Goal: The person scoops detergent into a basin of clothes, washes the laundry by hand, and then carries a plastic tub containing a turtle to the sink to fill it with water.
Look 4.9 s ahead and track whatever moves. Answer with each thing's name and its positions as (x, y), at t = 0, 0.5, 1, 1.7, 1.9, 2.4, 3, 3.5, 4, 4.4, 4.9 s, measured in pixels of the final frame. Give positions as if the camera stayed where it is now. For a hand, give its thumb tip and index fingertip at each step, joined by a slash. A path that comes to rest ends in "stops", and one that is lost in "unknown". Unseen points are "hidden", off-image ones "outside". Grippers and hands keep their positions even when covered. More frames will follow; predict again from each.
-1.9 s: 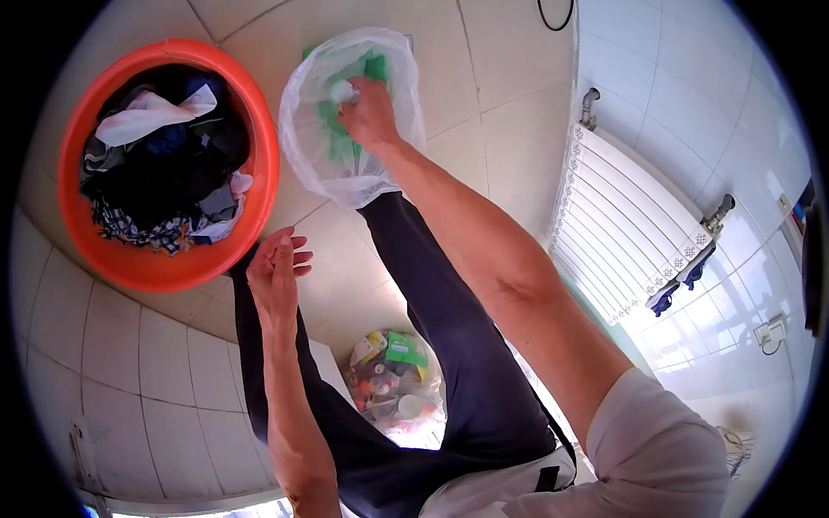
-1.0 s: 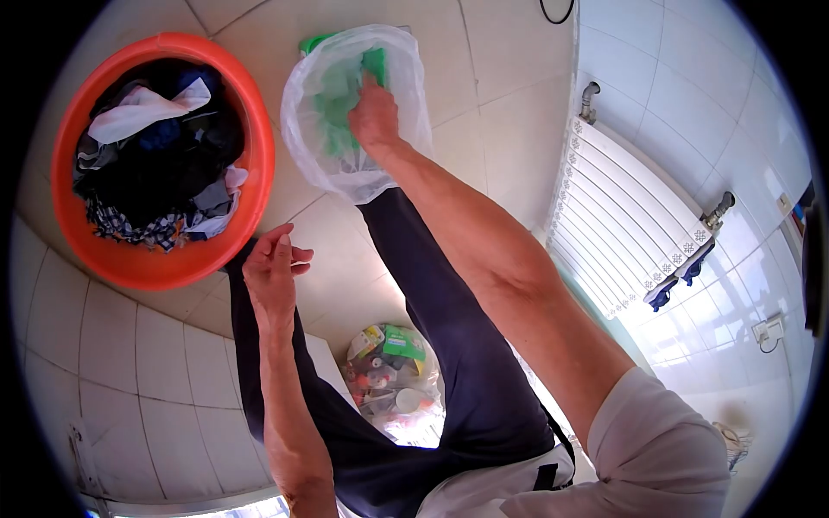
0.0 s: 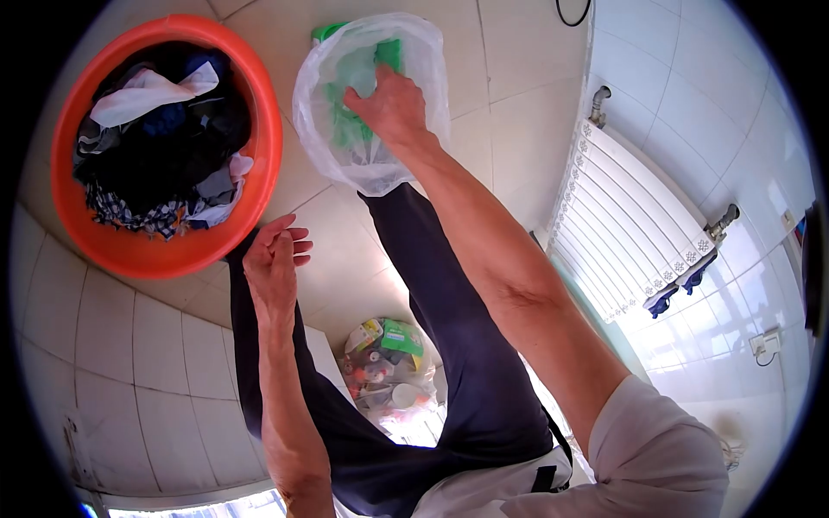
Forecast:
small white plastic scoop: hidden hidden hidden hidden hidden (355, 72) (357, 84) (354, 66) (363, 74) (370, 80) (380, 89)
bunch of white and grey clothes: (149, 98) (149, 98) (148, 97) (156, 184) (171, 163) stops
left hand: (283, 233)/(294, 218) (274, 241)/(283, 225) (148, 126)/(127, 78) (162, 213)/(132, 199) (179, 235)/(155, 211) (224, 241)/(207, 219) (230, 237)/(215, 217) (234, 231)/(220, 212) (234, 228)/(222, 210) (236, 226)/(225, 208) (244, 224)/(233, 204)
right hand: (348, 93)/(377, 79) (373, 109)/(378, 89) (352, 103)/(377, 76) (373, 96)/(376, 80) (369, 106)/(370, 93) (343, 85)/(367, 70) (354, 82)/(365, 70) (352, 68)/(362, 53) (371, 74)/(374, 78) (356, 101)/(357, 101) (391, 104)/(384, 109)

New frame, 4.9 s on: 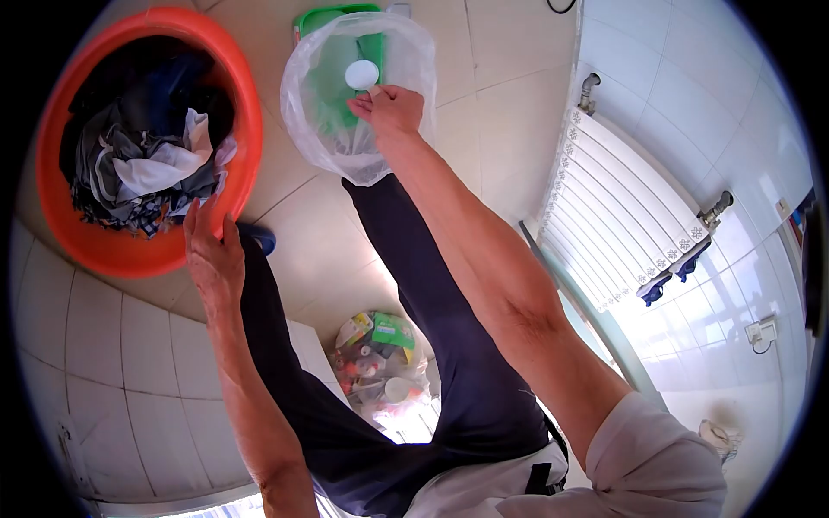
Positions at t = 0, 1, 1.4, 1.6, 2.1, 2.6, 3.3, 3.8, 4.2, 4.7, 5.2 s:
translucent plastic detergent bag: (358, 96) (358, 96) (358, 96) (358, 96) (358, 96) (358, 96) (309, 83) (354, 59) (340, 81) (311, 80) (340, 74)
small white plastic scoop: (361, 74) (95, 191) (108, 201) (119, 180) (220, 140) hidden hidden hidden hidden hidden hidden
left hand: (223, 216)/(212, 195) (223, 240)/(204, 226) (219, 239)/(202, 224) (223, 239)/(206, 222) (234, 237)/(215, 217) (212, 236)/(197, 222) (239, 226)/(227, 205) (237, 226)/(225, 207) (230, 226)/(223, 210) (228, 230)/(222, 216) (228, 236)/(218, 218)
right hand: (373, 88)/(365, 95) (123, 198)/(118, 190) (143, 197)/(122, 195) (155, 192)/(140, 180) (248, 167)/(238, 169) (399, 153)/(407, 130) (285, 125)/(267, 77) (355, 61)/(354, 55) (355, 101)/(364, 72) (295, 95)/(326, 55) (338, 72)/(343, 72)

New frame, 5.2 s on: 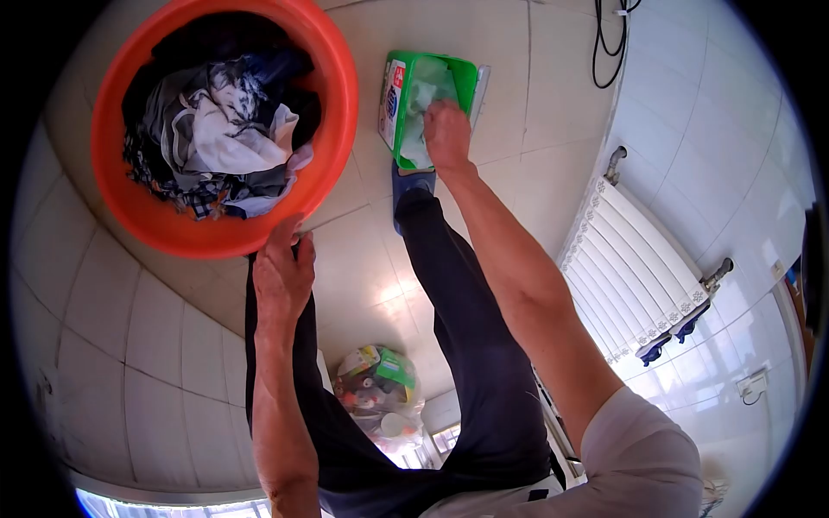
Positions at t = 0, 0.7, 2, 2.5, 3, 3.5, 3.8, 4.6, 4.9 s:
green plastic detergent tub: (425, 111) (427, 112) (622, 319) (705, 401) (734, 379) (700, 408) (663, 353) (473, 259) (503, 257)
white rectangular tub lid with label: (479, 101) (477, 105) (555, 280) (580, 270) (580, 167) (493, 98) (493, 98) (493, 98) (486, 103)
translucent plastic detergent bag: (427, 117) (428, 114) (605, 309) (689, 384) (721, 367) (673, 415) (610, 378) (424, 318) (449, 318)
left hand: (307, 239)/(299, 219) (313, 237)/(306, 217) (546, 440)/(537, 404) (685, 428)/(693, 403) (724, 423)/(727, 403) (684, 459)/(676, 444) (650, 416)/(632, 398) (489, 338)/(459, 320) (520, 335)/(486, 315)
right hand: (427, 114)/(431, 115) (452, 125)/(482, 106) (625, 341)/(612, 350) (709, 410)/(683, 407) (714, 353)/(702, 334) (591, 339)/(578, 332) (558, 265)/(552, 264) (501, 117)/(509, 114) (499, 113)/(512, 114)

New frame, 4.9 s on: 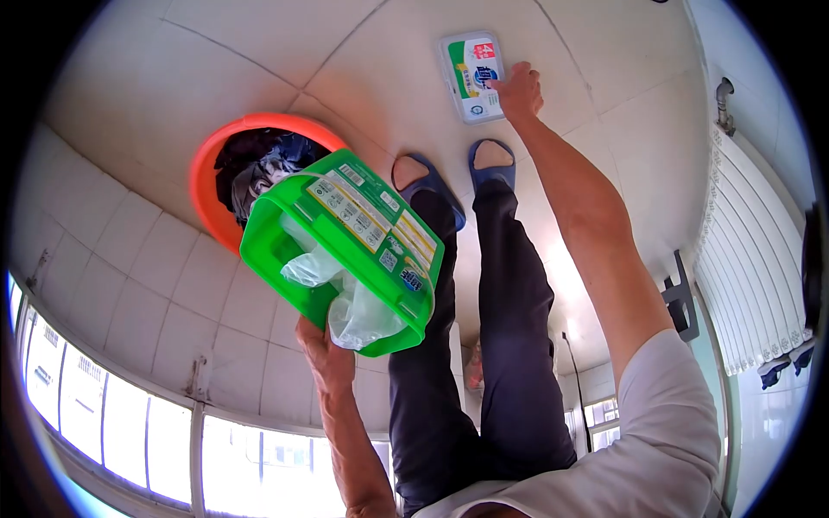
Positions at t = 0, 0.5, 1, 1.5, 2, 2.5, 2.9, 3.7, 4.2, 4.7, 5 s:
green plastic detergent tub: (342, 253) (338, 252) (337, 252) (345, 285) (353, 464) outside outside hidden hidden hidden hidden
white rectangular tub lid with label: (474, 78) (475, 70) (492, 66) (627, 128) hidden hidden hidden hidden hidden hidden hidden
translucent plastic detergent bag: (338, 289) (336, 284) (337, 281) (347, 388) hidden hidden hidden hidden hidden hidden hidden
left hand: (347, 305)/(341, 289) (345, 302)/(342, 294) (345, 303)/(343, 295) (347, 346)/(346, 322) (359, 499)/(353, 464) outside outside unknown
right hand: (489, 82)/(509, 75) (457, 90)/(504, 61) (472, 100)/(520, 64) (677, 201)/(575, 101) unknown

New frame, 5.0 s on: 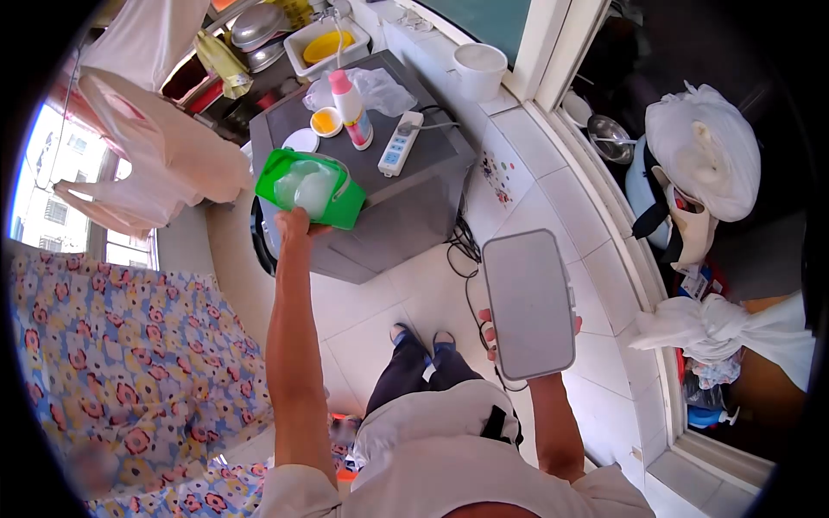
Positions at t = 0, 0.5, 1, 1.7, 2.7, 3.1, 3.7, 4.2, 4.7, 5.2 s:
green plastic detergent tub: (310, 189) (307, 161) (308, 170) stops
white rectangular tub lid with label: (528, 304) (474, 247) (351, 169) (297, 147) (300, 150) (300, 150) (300, 150) (300, 150) (300, 150) hidden
translucent plastic detergent bag: (306, 186) (301, 150) (272, 152) hidden hidden hidden hidden hidden hidden hidden
left hand: (303, 208)/(311, 205) (303, 167)/(304, 173) (275, 274)/(266, 266) (279, 333)/(271, 322) (306, 321)/(307, 312) (336, 311)/(344, 308) (357, 404)/(358, 398) (361, 472)/(361, 465) outside outside
right hand: (586, 315)/(508, 285) (547, 250)/(455, 221) (354, 207)/(350, 168) (296, 177)/(287, 130) (335, 158)/(349, 135) (476, 259)/(432, 252) (532, 364)/(520, 367) (453, 398)/(453, 393) (360, 448)/(363, 442) (353, 489)/(361, 481)

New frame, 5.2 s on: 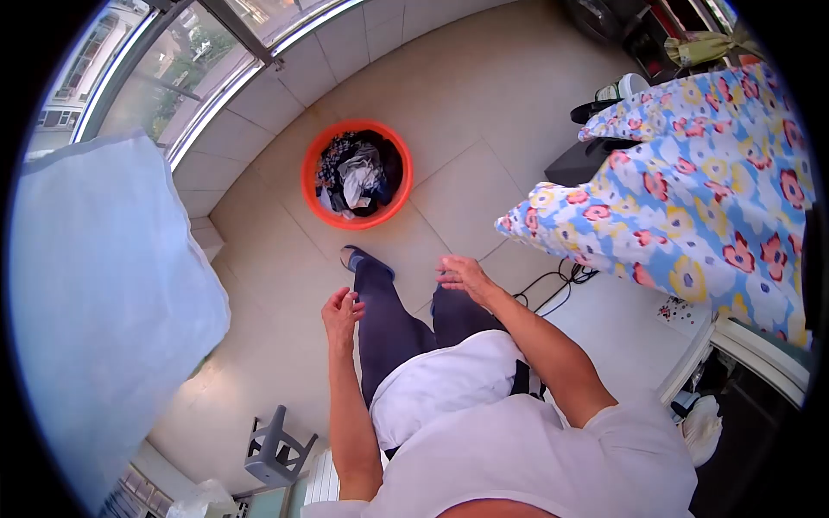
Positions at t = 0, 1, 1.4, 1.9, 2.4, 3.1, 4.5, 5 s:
bunch of white and grey clothes: (360, 175) (350, 180) (358, 192) (359, 190) (343, 193) (343, 193) hidden hidden
navy and white checked garment: (333, 157) (333, 157) (333, 157) (333, 157) (335, 171) (355, 181) stops
left hand: (349, 293)/(349, 288) (365, 226)/(365, 225) (357, 222)/(357, 221) (350, 222)/(349, 221) (346, 224)/(345, 221) (354, 221)/(353, 218) (354, 216)/(353, 214) (358, 214)/(356, 211)
right hand: (444, 259)/(438, 260) (356, 175)/(347, 164) (379, 177)/(375, 177) (377, 175)/(378, 177) (339, 171)/(335, 154) (364, 184)/(357, 177) (354, 167)/(364, 160) (351, 151)/(346, 141)

